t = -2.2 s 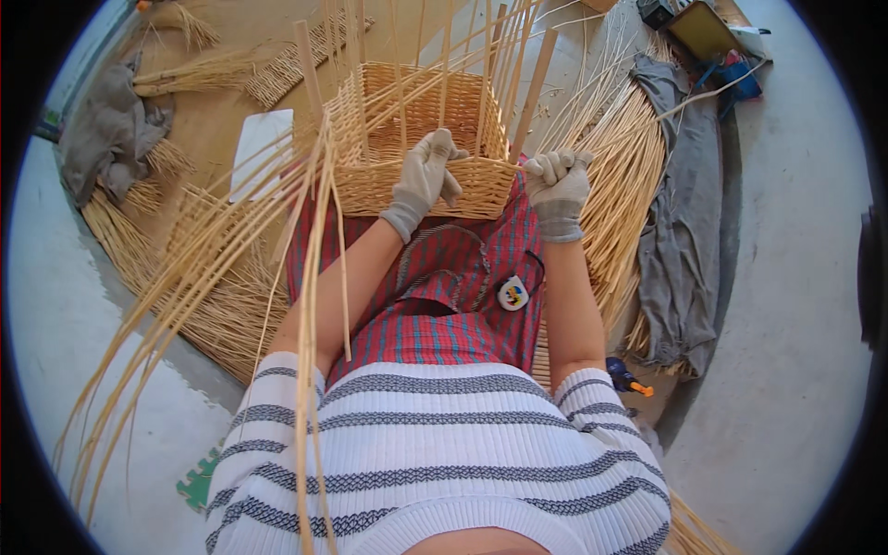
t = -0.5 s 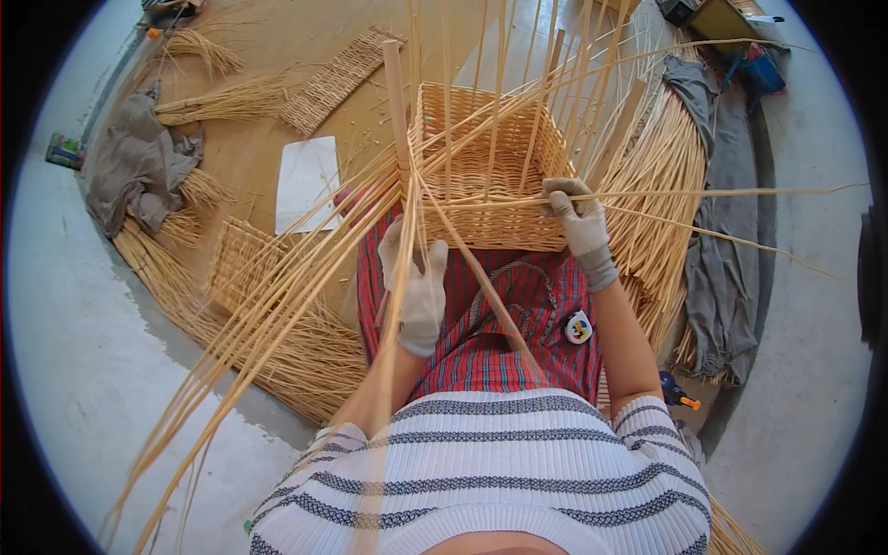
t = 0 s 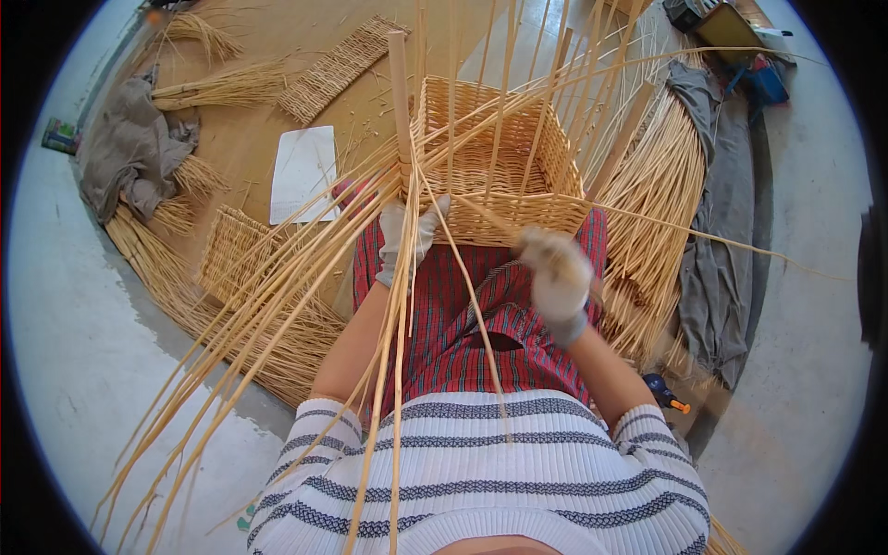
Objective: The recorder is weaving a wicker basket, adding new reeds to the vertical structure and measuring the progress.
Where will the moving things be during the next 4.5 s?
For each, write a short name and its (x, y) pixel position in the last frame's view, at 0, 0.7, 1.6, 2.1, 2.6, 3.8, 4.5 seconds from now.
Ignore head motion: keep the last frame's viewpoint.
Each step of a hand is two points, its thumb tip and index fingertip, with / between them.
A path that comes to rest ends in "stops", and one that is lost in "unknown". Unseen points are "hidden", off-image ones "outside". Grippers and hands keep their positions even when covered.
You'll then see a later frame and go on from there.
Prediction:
left hand: (452, 199)/(417, 177) (415, 196)/(390, 181) (444, 216)/(441, 201) (494, 175)/(482, 193) (525, 172)/(463, 131) (550, 185)/(543, 189) (401, 219)/(393, 187)
right hand: (532, 240)/(530, 228) (426, 14)/outside (589, 172)/(582, 160) (545, 115)/(560, 74) (577, 130)/(578, 135) (633, 182)/(640, 163) (388, 91)/(449, 61)

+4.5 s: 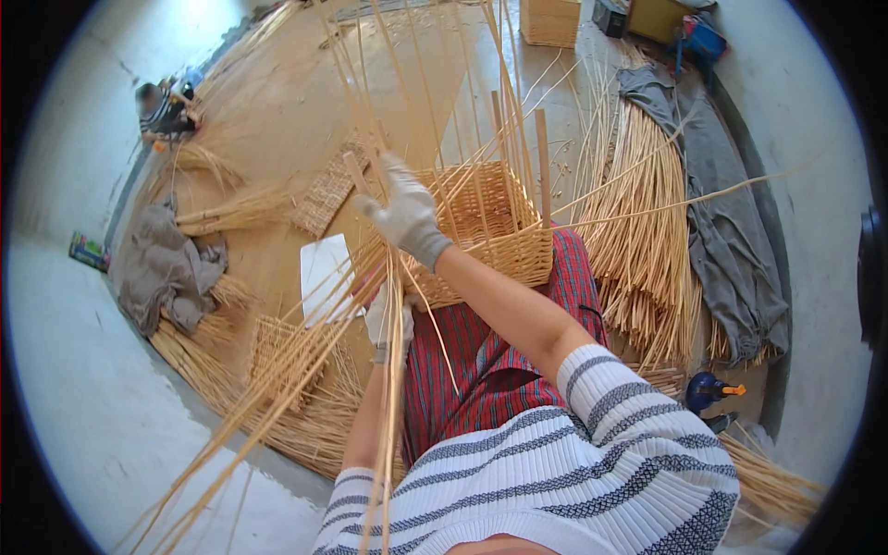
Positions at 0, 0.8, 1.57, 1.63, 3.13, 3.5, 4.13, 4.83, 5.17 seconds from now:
left hand: (409, 293)/(395, 268) (410, 283)/(397, 271) (415, 291)/(393, 273) (416, 297)/(392, 275) (451, 246)/(441, 259) (455, 229)/(433, 251) (487, 226)/(480, 225) (495, 232)/(489, 245) (426, 272)/(420, 261)
right hand: (366, 190)/(408, 153) (407, 189)/(434, 180) (483, 224)/(472, 237) (497, 236)/(485, 243) (560, 223)/(546, 212) (507, 227)/(497, 229) (567, 224)/(569, 217) (577, 236)/(569, 235) (513, 239)/(526, 211)

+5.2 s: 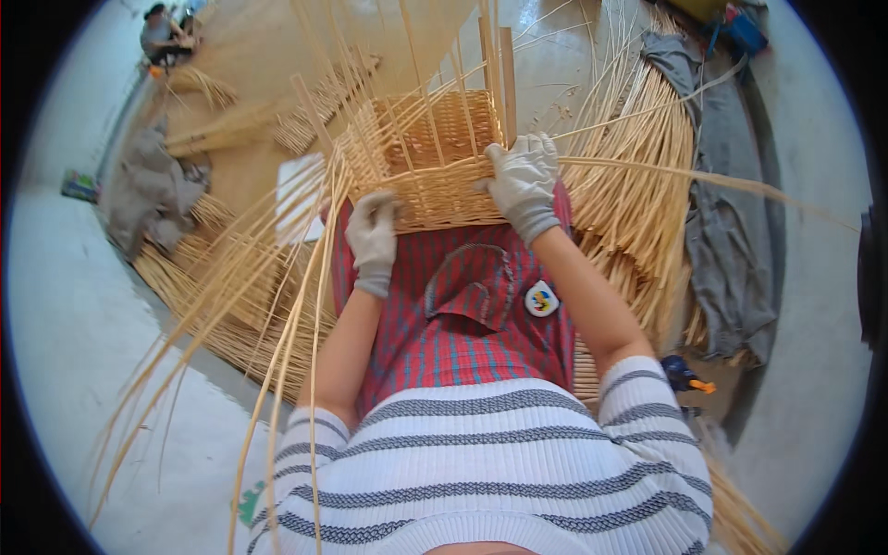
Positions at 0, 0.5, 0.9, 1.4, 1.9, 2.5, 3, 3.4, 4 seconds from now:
unfinished wicker basket with loose reeds: (423, 161) (437, 152) (456, 126) (473, 135) (479, 134) (476, 138) (476, 142) (472, 139) (403, 145)
left hand: (384, 200)/(380, 187) (316, 103)/(337, 92) (377, 48)/(390, 47) (401, 60)/(411, 59) (393, 48)/(421, 60) (400, 62)/(411, 58) (392, 66)/(410, 63) (392, 62)/(406, 60) (261, 105)/(278, 102)
right hand: (480, 175)/(498, 146) (487, 139)/(507, 109) (502, 109)/(514, 97) (528, 100)/(535, 106) (536, 103)/(540, 106) (533, 102)/(538, 106) (537, 106)/(540, 111) (529, 101)/(537, 107) (452, 134)/(481, 98)

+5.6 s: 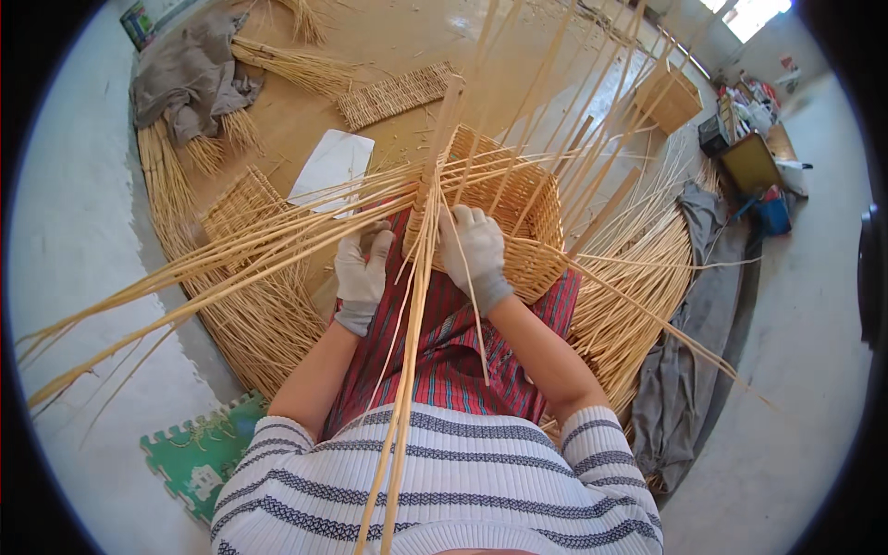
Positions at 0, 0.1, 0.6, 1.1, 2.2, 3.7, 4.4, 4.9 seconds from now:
left hand: (384, 236)/(378, 220) (380, 230)/(376, 217) (389, 237)/(388, 234) (395, 228)/(396, 211) (389, 224)/(398, 207) (439, 227)/(413, 196) (443, 212)/(419, 187) (435, 205)/(422, 188)
right hand: (445, 233)/(444, 210) (438, 219)/(444, 205) (428, 213)/(451, 207) (345, 295)/(342, 268) (360, 254)/(378, 254) (543, 240)/(544, 232) (465, 106)/(458, 95) (543, 227)/(555, 208)

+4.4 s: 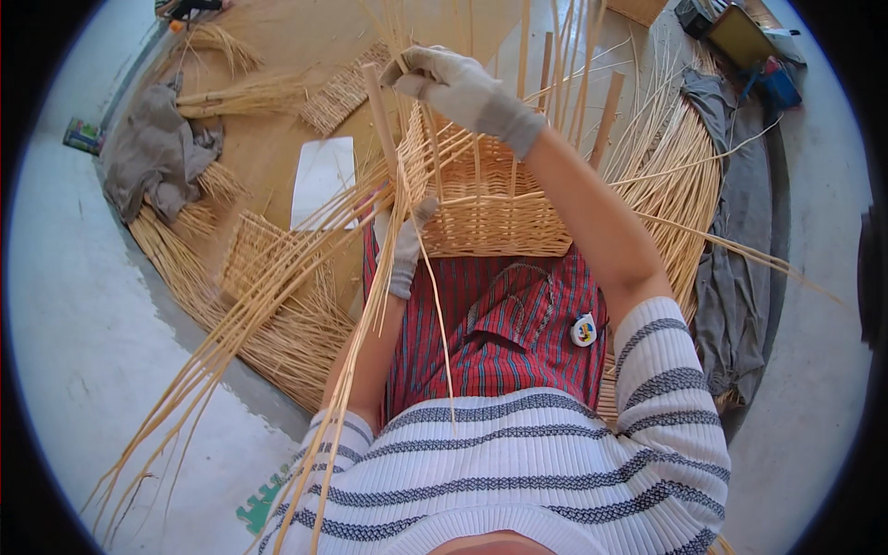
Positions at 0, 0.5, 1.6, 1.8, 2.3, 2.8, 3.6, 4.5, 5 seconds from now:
unfinished wicker basket with loose reeds: (483, 186) (483, 174) (482, 179) (478, 182) (468, 181) (481, 187) (477, 185) (496, 171) (493, 182)
left hand: (438, 201)/(406, 181) (429, 194)/(409, 179) (498, 190)/(484, 179) (503, 159)/(471, 148) (531, 188)/(535, 175) (553, 194)/(541, 165) (541, 190)/(534, 169) (598, 156)/(586, 116) (419, 245)/(406, 221)
right hand: (411, 87)/(401, 77) (549, 186)/(555, 159) (592, 189)/(584, 181) (589, 190)/(579, 189) (638, 175)/(648, 160) (656, 161)/(669, 147) (582, 169)/(579, 152) (557, 166)/(569, 171) (574, 174)/(589, 180)

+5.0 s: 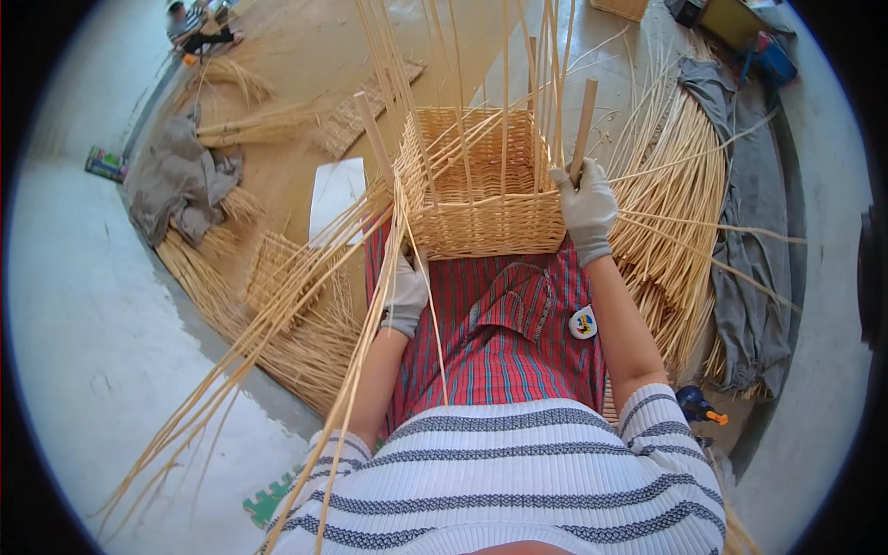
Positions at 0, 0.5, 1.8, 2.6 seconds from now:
left hand: (421, 251)/(406, 229) (411, 232)/(395, 200) (435, 222)/(426, 193) (461, 178)/(440, 191)
right hand: (557, 167)/(575, 172) (406, 139)/(470, 139) (527, 201)/(523, 196) (524, 189)/(516, 186)

